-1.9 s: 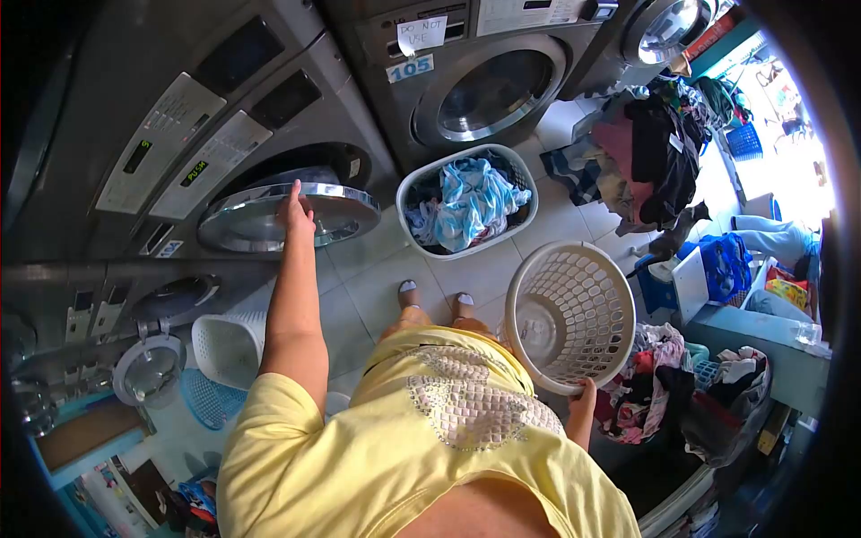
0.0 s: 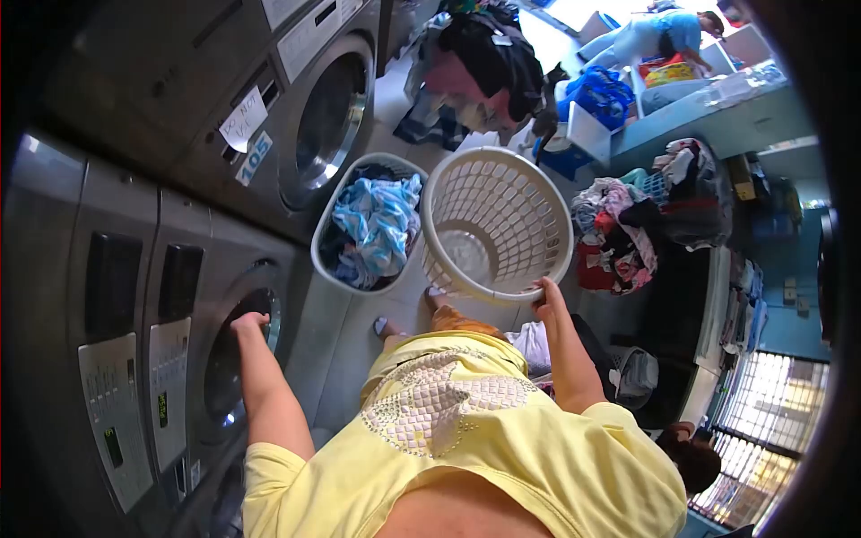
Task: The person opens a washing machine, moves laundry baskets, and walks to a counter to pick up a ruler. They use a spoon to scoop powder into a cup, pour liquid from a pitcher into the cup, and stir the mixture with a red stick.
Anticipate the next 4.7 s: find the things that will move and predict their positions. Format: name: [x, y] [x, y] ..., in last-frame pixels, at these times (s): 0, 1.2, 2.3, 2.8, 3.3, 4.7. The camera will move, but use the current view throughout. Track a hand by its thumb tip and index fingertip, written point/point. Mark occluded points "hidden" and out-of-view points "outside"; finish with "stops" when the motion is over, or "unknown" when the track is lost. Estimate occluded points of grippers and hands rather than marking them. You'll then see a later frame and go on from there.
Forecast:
round washing machine door: [242, 358] [226, 332] stops
round beige laundry basket: [495, 225] [364, 343] [301, 491] outside outside outside
left hand: [235, 314]/[248, 313] [431, 467]/[427, 463] [426, 476]/[426, 472] outside outside outside
right hand: [535, 281]/[533, 284] [439, 297]/[419, 289] [259, 481]/[261, 477] outside outside [321, 504]/[322, 497]

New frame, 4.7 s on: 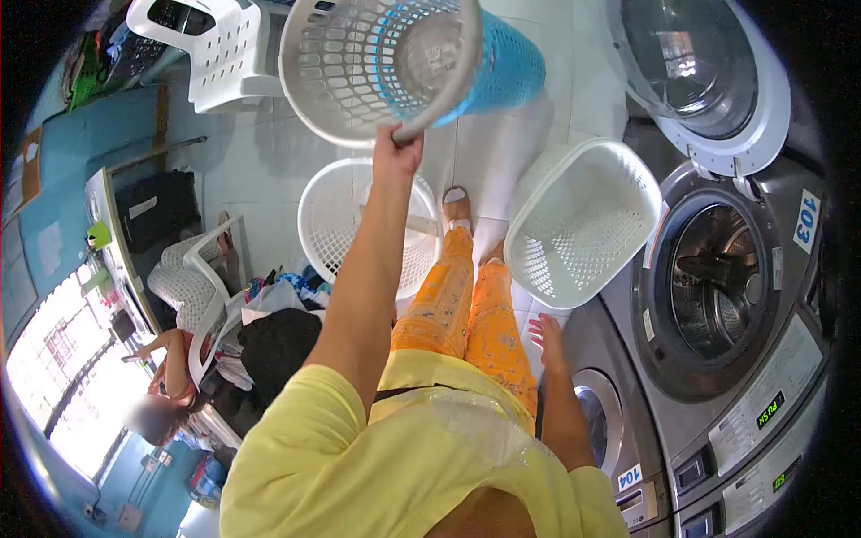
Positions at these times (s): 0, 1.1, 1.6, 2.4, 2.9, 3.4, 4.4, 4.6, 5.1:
round beige laundry basket: [381, 61] [396, 44] [303, 54] [311, 71] stops
round light blue laundry basket: [478, 65] [381, 49] [361, 61] [329, 104] stops
rectangular white laundry basket: [581, 222] [581, 222] [581, 222] [589, 207] [543, 211] [540, 240] [483, 243] [456, 237] [330, 246]
long clear ruler: [418, 223] [418, 223] [418, 223] [418, 223] [418, 223] [418, 223] [392, 213] [391, 238] [411, 376]
left hand: [395, 122]/[398, 119] [402, 87]/[369, 86] [296, 71]/[304, 72] [429, 397]/[431, 391] [426, 378]/[423, 367] [422, 234]/[423, 234] [417, 215]/[416, 213] [411, 258]/[403, 258] [421, 431]/[422, 424]
right hand: [542, 317]/[539, 314] [542, 315]/[539, 311] [549, 313]/[551, 315] [569, 269]/[555, 264] [576, 293]/[567, 288] [576, 373]/[578, 346] [548, 408]/[558, 375] [538, 403]/[546, 367] [431, 307]/[432, 305]

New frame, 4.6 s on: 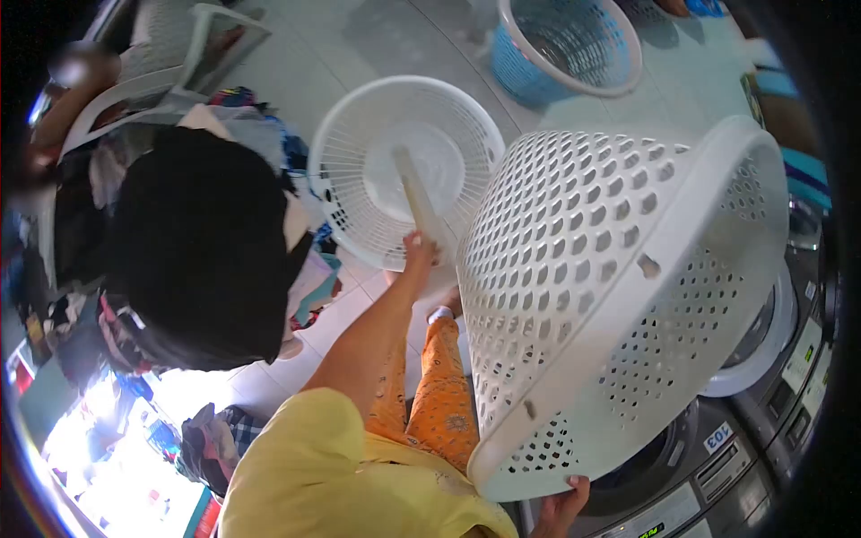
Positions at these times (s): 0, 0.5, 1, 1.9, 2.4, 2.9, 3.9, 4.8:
rectangular white laundry basket: [623, 307] [456, 168] [418, 176] [427, 172] stops
long clear ruler: [416, 202] [345, 375] [360, 460] [219, 457] [136, 415] [68, 342] [29, 233] hidden
left hand: [436, 242]/[422, 233] [333, 448]/[338, 439] [375, 499]/[375, 495] [246, 489]/[243, 489] [156, 452]/[154, 451] [84, 393]/[82, 382] [31, 278]/[31, 270] [36, 197]/[35, 194]
right hand: [572, 479]/[573, 449] [527, 338]/[522, 335] [501, 283]/[502, 283] [233, 425]/[232, 413] [124, 383]/[125, 377] [77, 386]/[83, 376] unknown

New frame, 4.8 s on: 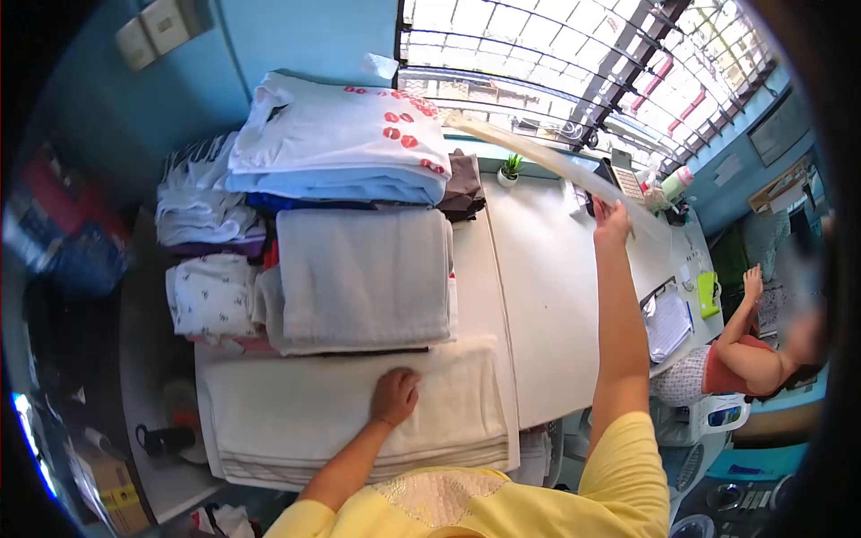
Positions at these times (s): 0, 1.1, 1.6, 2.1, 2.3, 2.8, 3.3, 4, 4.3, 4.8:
left hand: [415, 390]/[417, 379] [420, 392]/[423, 379] [419, 388]/[421, 378] [530, 484]/[544, 478] [551, 528]/[562, 527] outside outside outside unknown
right hand: [617, 200]/[607, 195] [496, 325]/[498, 310] outside outside outside outside outside outside outside outside

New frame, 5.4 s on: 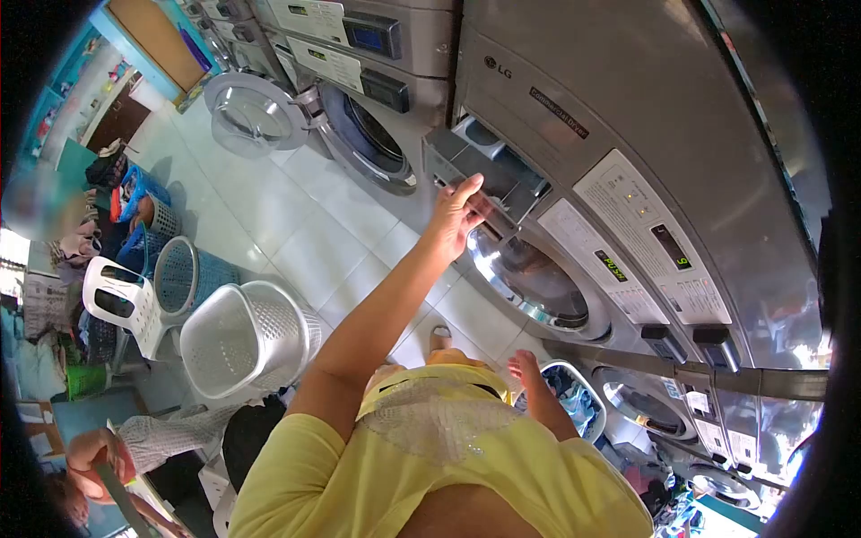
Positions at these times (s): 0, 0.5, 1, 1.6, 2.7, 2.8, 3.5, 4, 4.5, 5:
washer detergent drawer: [471, 191] [426, 243] [441, 235] [470, 234] hidden hidden hidden hidden hidden hidden
left hand: [479, 179]/[474, 186] [415, 241]/[416, 240] [397, 258]/[406, 240] [250, 349]/[257, 341] [233, 319]/[232, 321] [215, 304]/[213, 304] [139, 186]/[141, 189] [142, 206]/[144, 205] [124, 148]/[124, 151] [125, 134]/[127, 137]
right hand: [515, 352]/[514, 351] [496, 267]/[479, 262] [470, 231]/[453, 227] [347, 295]/[347, 296] [247, 154]/[249, 157] [219, 154]/[220, 158] [186, 133]/[190, 133] [190, 102]/[194, 104] [178, 109]/[181, 110] [167, 81]/[169, 82]

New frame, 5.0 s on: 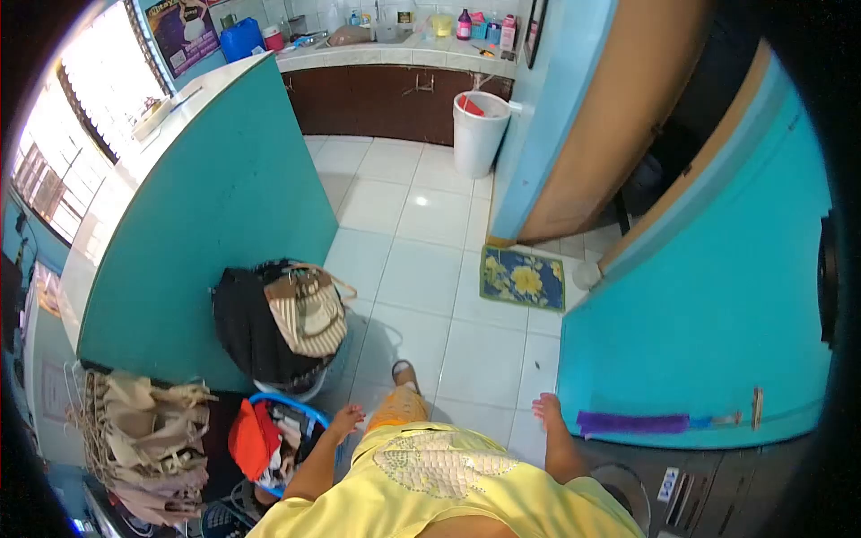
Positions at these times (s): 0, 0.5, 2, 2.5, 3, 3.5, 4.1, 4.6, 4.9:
left hand: [363, 413]/[361, 407] [411, 187]/[421, 192] [410, 48]/[415, 52] [383, 8]/[393, 11] [387, 8]/[394, 14] [392, 3]/[401, 8] [419, 19]/[420, 17] [427, 30]/[428, 22] [426, 26]/[426, 18]
right hand: [542, 394]/[540, 392] [500, 299]/[498, 303] [450, 112]/[450, 117] [415, 8]/[407, 10] [408, 9]/[403, 14] [430, 9]/[433, 15] [444, 10]/[445, 9] [445, 20]/[446, 21] [446, 22]/[446, 23]

